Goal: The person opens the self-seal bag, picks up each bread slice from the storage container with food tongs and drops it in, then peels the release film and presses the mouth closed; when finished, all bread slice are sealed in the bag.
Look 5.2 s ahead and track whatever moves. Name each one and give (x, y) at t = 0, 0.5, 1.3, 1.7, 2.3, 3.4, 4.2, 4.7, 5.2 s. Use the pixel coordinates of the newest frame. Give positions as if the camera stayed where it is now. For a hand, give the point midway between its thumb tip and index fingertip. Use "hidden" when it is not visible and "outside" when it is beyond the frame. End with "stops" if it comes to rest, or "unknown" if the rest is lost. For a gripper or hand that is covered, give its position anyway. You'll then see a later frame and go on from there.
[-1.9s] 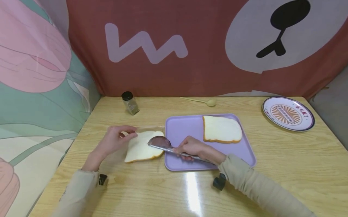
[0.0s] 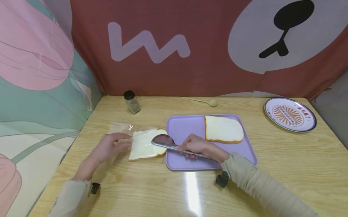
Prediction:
metal food tongs: (185, 151) (184, 151) (183, 150) (182, 151) (181, 151) (178, 151) stops
white bread slice: (148, 145) (147, 144) (146, 143) (145, 144) (144, 143) (142, 144) stops
left hand: (132, 142) (132, 143) (133, 143) (138, 145) (134, 140) (136, 139) (134, 138) stops
right hand: (181, 153) (181, 153) (179, 152) (179, 153) (179, 153) (176, 153) stops

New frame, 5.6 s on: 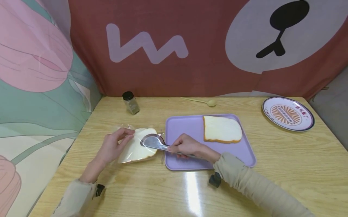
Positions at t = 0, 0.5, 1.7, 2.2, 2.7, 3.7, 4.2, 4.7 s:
left hand: (133, 136) (132, 136) (142, 139) (143, 140) (143, 140) (133, 144) (131, 142) (121, 142)

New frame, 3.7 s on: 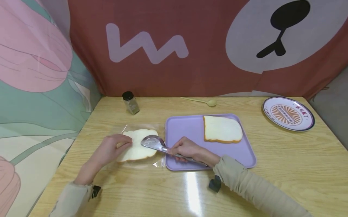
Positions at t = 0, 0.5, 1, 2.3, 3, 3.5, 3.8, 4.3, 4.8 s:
left hand: (133, 144) (131, 142) (121, 142) (128, 147) (125, 144) (126, 144) stops

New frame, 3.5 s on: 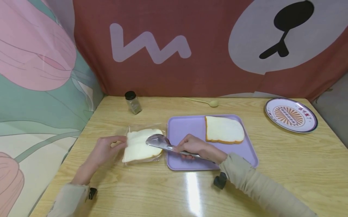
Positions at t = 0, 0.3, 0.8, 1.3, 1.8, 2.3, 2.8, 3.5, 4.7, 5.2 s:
metal food tongs: (179, 151) (179, 152) (178, 152) (178, 153) (177, 153) (177, 153) (175, 153) (175, 154) stops
left hand: (128, 143) (129, 144) (130, 143) (130, 142) (132, 144) (133, 140) (140, 141) stops
right hand: (177, 154) (177, 154) (174, 155) (175, 154) (173, 156) (174, 156) (173, 156) (172, 157) stops

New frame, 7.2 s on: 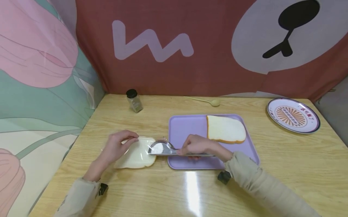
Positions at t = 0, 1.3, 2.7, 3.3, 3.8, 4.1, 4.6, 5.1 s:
metal food tongs: (182, 153) (180, 155) (178, 153) (190, 150) (224, 143) (258, 142) (286, 146) (285, 142)
right hand: (183, 157) (181, 160) (177, 158) (194, 155) (223, 147) (256, 144) (282, 147) (281, 145)

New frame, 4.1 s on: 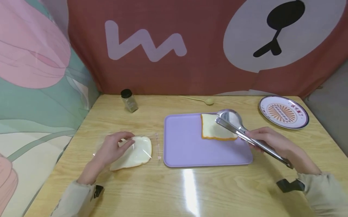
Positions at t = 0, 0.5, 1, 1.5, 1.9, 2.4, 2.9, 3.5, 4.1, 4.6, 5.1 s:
metal food tongs: (250, 138) (276, 142) (275, 138) (269, 131) (268, 128) (252, 130) (244, 133) (225, 133) (224, 132) (219, 131) (207, 132)
white bread slice: (217, 128) (217, 128) (217, 128) (217, 127) (211, 127) (201, 128) (195, 128) (184, 128) stops
right hand: (248, 140) (273, 143) (272, 141) (271, 136) (266, 132) (251, 133) (244, 137) (222, 137) (221, 137) (216, 135) (206, 136)

